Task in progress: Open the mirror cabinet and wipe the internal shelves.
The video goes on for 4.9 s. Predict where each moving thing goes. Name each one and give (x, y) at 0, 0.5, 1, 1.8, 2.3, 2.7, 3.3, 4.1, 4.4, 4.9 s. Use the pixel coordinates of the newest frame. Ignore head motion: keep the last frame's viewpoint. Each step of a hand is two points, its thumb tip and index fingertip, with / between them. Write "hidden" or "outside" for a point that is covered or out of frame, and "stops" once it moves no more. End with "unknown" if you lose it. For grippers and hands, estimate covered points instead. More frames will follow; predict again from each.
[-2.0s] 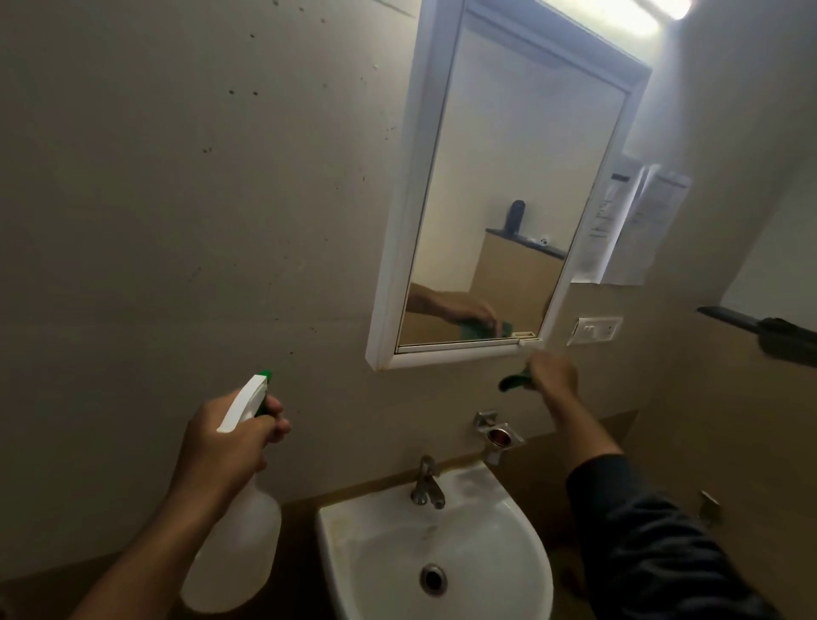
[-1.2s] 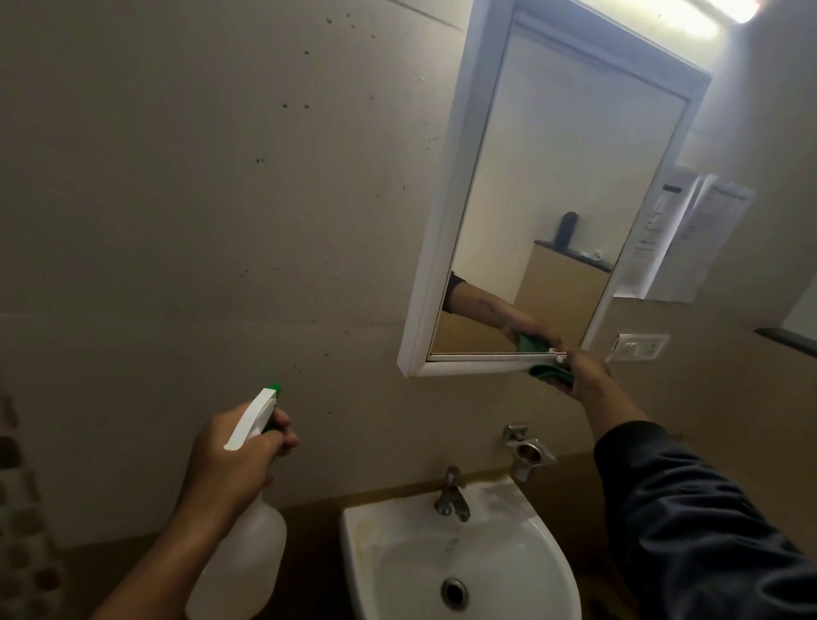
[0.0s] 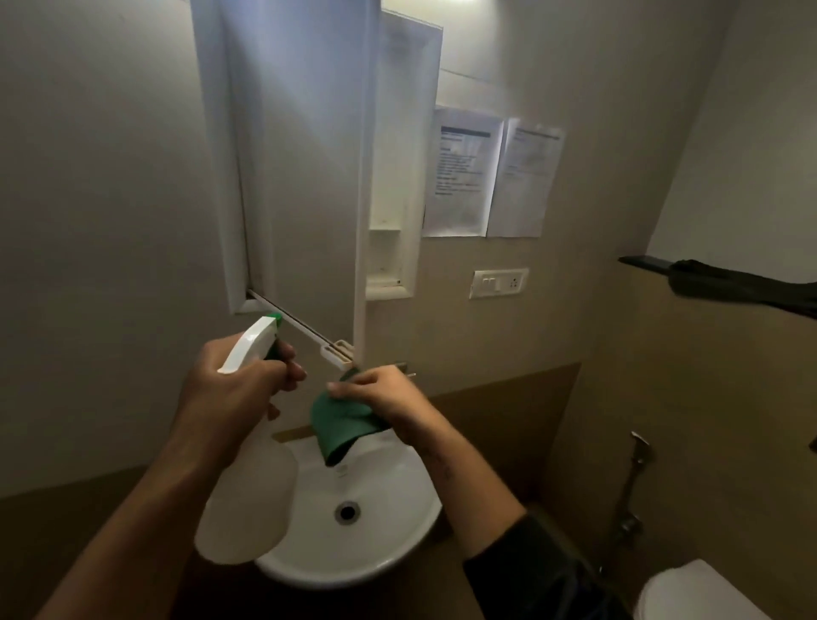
translucent spray bottle with green nozzle: (249, 454) (336, 445) (341, 363) (309, 347) (331, 341) (357, 333) (314, 328) (294, 340) (299, 343) (314, 339)
green cleaning cloth: (342, 422) (430, 372) (404, 297) (401, 258) (426, 253) (431, 260) (359, 266) (268, 273) (272, 280) (321, 282)
mirrored cabinet door: (304, 166) (284, 146) (227, 213) stops
left hand: (276, 377)/(294, 360) (358, 365)/(366, 356) (349, 313)/(358, 302) (304, 300)/(308, 292) (330, 293)/(337, 291) (366, 289)/(372, 287) (323, 290)/(325, 282) (301, 299)/(304, 292) (303, 302)/(306, 294) (318, 300)/(321, 291)
right hand: (329, 387)/(335, 394) (432, 359)/(428, 347) (406, 284)/(402, 271) (397, 254)/(403, 244) (423, 245)/(430, 237) (427, 255)/(434, 245) (366, 262)/(367, 266) (277, 272)/(266, 270) (282, 283)/(262, 279) (330, 290)/(314, 282)

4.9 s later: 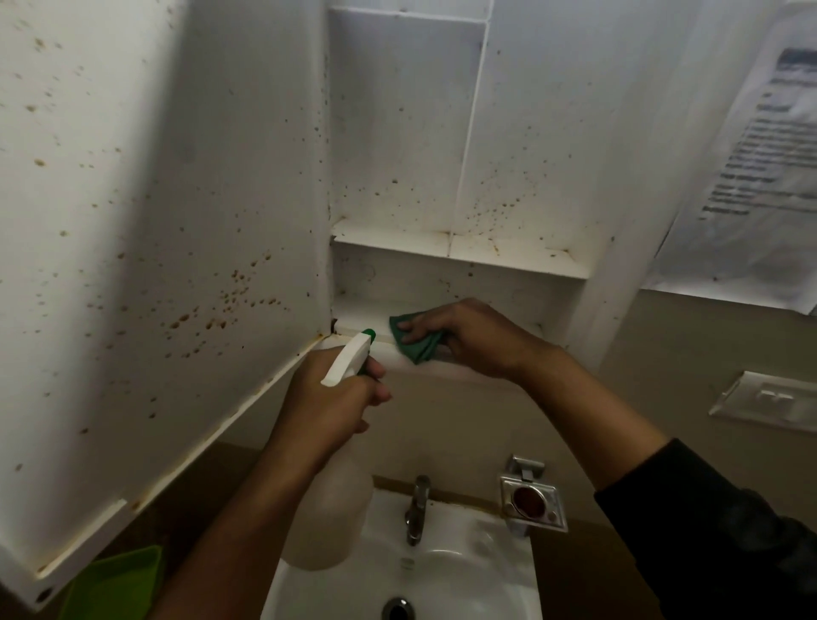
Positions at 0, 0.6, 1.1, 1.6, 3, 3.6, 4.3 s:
translucent spray bottle with green nozzle: (332, 467) (350, 472) (347, 475) (377, 436) (318, 437) (336, 445) (340, 438)
green cleaning cloth: (416, 336) (486, 352) (542, 343) (584, 368) (431, 291) (508, 322) (471, 273)
left hand: (372, 387)/(382, 374) (399, 392)/(409, 378) (390, 383)/(407, 373) (408, 363)/(428, 352) (362, 368)/(378, 358) (378, 376)/(391, 365) (381, 375)/(395, 365)
right hand: (426, 354)/(405, 334) (502, 362)/(477, 337) (543, 339)/(530, 319) (606, 351)/(609, 350) (458, 283)/(467, 262) (516, 318)/(540, 308) (459, 286)/(480, 247)

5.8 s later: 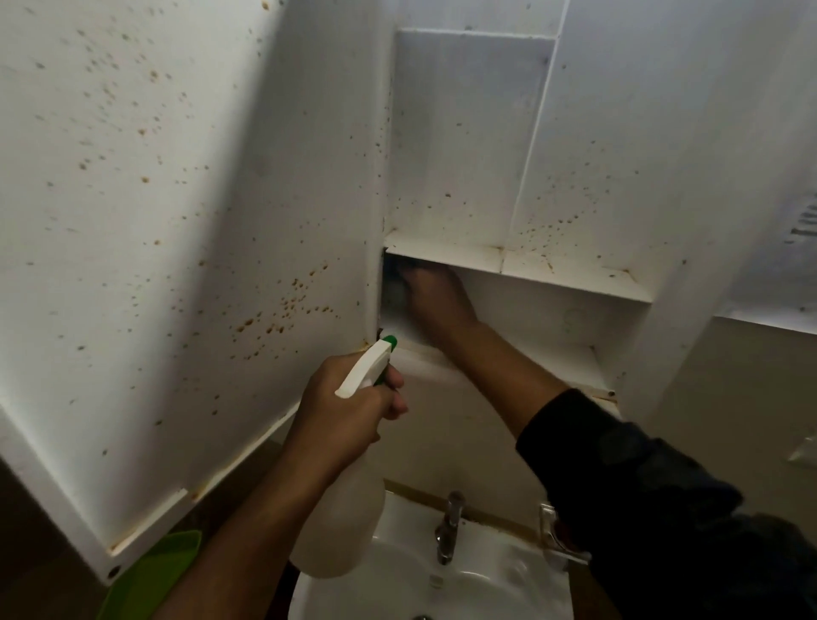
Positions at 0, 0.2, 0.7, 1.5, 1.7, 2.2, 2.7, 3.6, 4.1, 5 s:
translucent spray bottle with green nozzle: (347, 476) (352, 480) (360, 477) (363, 468) (370, 471) (386, 484) (367, 489) (386, 488) (363, 506) (362, 588)
green cleaning cloth: (396, 271) (395, 272) (391, 299) (415, 315) (461, 322) (542, 345) (441, 325) (529, 348) (537, 374) outside
left hand: (388, 392)/(400, 383) (392, 394)/(404, 386) (399, 401)/(410, 387) (400, 393)/(410, 378) (409, 398)/(420, 383) (426, 411)/(438, 396) (409, 416)/(422, 398) (428, 421)/(444, 406) (407, 435)/(421, 422) (387, 529)/(406, 516)
right hand: (400, 268)/(386, 259) (397, 285)/(387, 279) (400, 304)/(390, 297) (424, 316)/(414, 303) (472, 323)/(454, 312) (552, 354)/(551, 344) (449, 327)/(446, 319) (539, 357)/(542, 345) (542, 361)/(530, 349) (458, 583)/(467, 608)

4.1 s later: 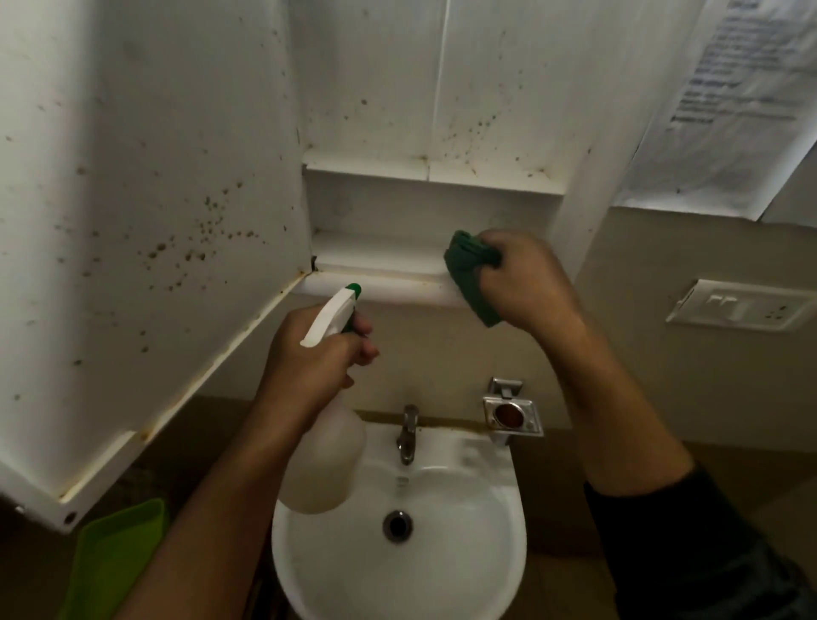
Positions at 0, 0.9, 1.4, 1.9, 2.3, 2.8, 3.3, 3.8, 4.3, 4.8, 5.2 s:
translucent spray bottle with green nozzle: (325, 415) (337, 489) (340, 489) (337, 488) (327, 490) (313, 491) (314, 490) (316, 491) (311, 494) (316, 492) (318, 495)
green cleaning cloth: (471, 272) (428, 503) (421, 459) (437, 449) (410, 479) (422, 466) (391, 475) (413, 471) (397, 482) (434, 502) (434, 507)
left hand: (358, 346)/(369, 331) (352, 437)/(368, 423) (354, 437)/(367, 424) (352, 437)/(364, 423) (340, 439)/(353, 425) (324, 444)/(340, 427) (332, 440)/(341, 427) (331, 442)/(343, 428) (329, 442)/(337, 429) (331, 442)/(343, 427) (334, 444)/(347, 429)
right hand: (474, 260)/(463, 250) (421, 474)/(431, 490) (401, 426)/(418, 432) (439, 441)/(443, 419) (411, 472)/(415, 466) (433, 468)/(428, 460) (409, 468)/(399, 461) (429, 467)/(415, 459) (415, 473)/(397, 465) (411, 494)/(422, 492) (419, 467)/(418, 501)

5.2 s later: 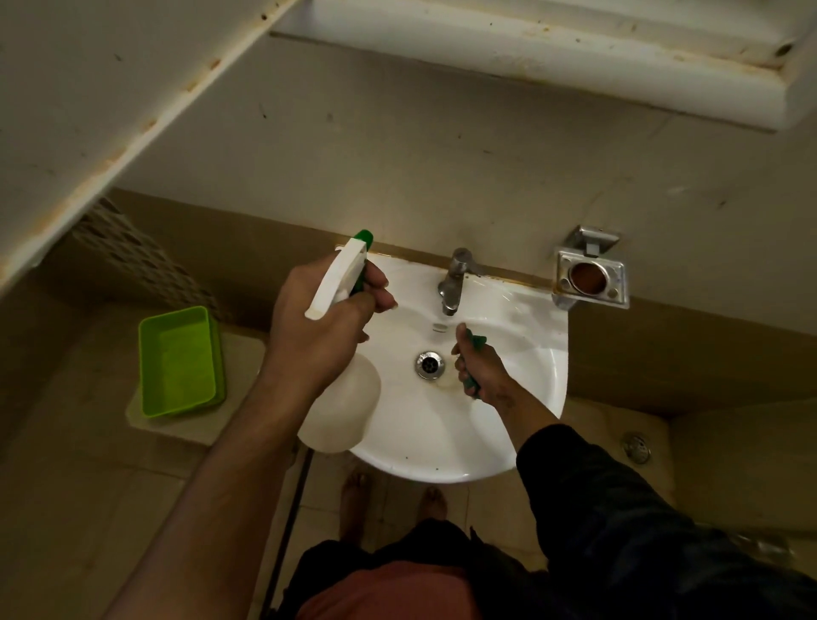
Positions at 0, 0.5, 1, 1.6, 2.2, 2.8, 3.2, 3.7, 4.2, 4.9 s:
translucent spray bottle with green nozzle: (342, 358) (342, 361) (339, 362) (340, 361) (342, 366) (337, 365) (348, 326) (361, 212) (341, 200) (450, 129)
green cleaning cloth: (474, 362) (464, 358) (464, 343) (472, 337) (476, 260) (460, 263) (479, 285) (642, 31) outside outside
left hand: (365, 298)/(383, 281) (368, 299)/(384, 283) (362, 303)/(382, 285) (365, 300)/(385, 284) (368, 303)/(388, 288) (364, 297)/(384, 282) (382, 238)/(408, 224) (415, 55)/outside (380, 47)/(430, 11) outside
right hand: (463, 321)/(457, 353) (450, 318)/(452, 354) (452, 342)/(454, 357) (450, 325)/(459, 349) (457, 258)/(470, 272) (449, 268)/(464, 274) (464, 259)/(475, 257) outside outside outside

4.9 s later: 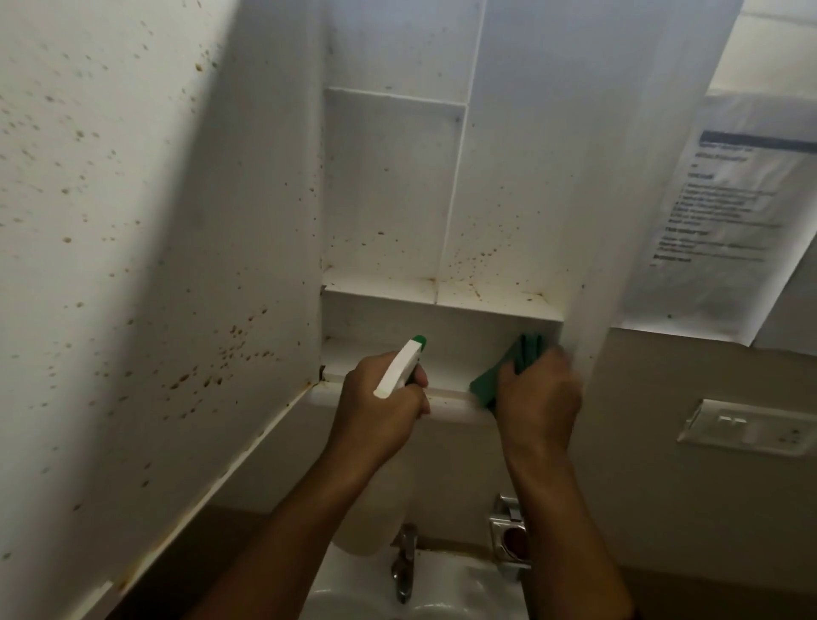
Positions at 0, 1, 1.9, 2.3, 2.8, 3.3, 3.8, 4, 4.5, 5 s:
translucent spray bottle with green nozzle: (380, 467) (306, 507) (341, 488) (342, 497) (335, 512) (360, 546) (361, 524) (329, 515) (296, 522) (327, 525)
green cleaning cloth: (511, 368) (332, 319) (456, 359) (475, 360) (508, 366) (483, 387) (459, 381) (389, 338) (361, 308) (437, 319)
left hand: (418, 392)/(428, 390) (338, 425)/(348, 416) (373, 413)/(380, 401) (375, 417)/(384, 408) (371, 424)/(392, 417) (414, 454)/(434, 452) (407, 437)/(417, 430) (374, 420)/(382, 413) (335, 421)/(343, 413) (364, 428)/(373, 418)
right hand: (514, 350)/(537, 351) (341, 323)/(332, 306) (465, 358)/(463, 355) (493, 361)/(493, 357) (510, 359)/(510, 345) (486, 386)/(490, 360) (465, 377)/(464, 356) (395, 341)/(391, 330) (366, 289)/(362, 279) (449, 297)/(442, 282)

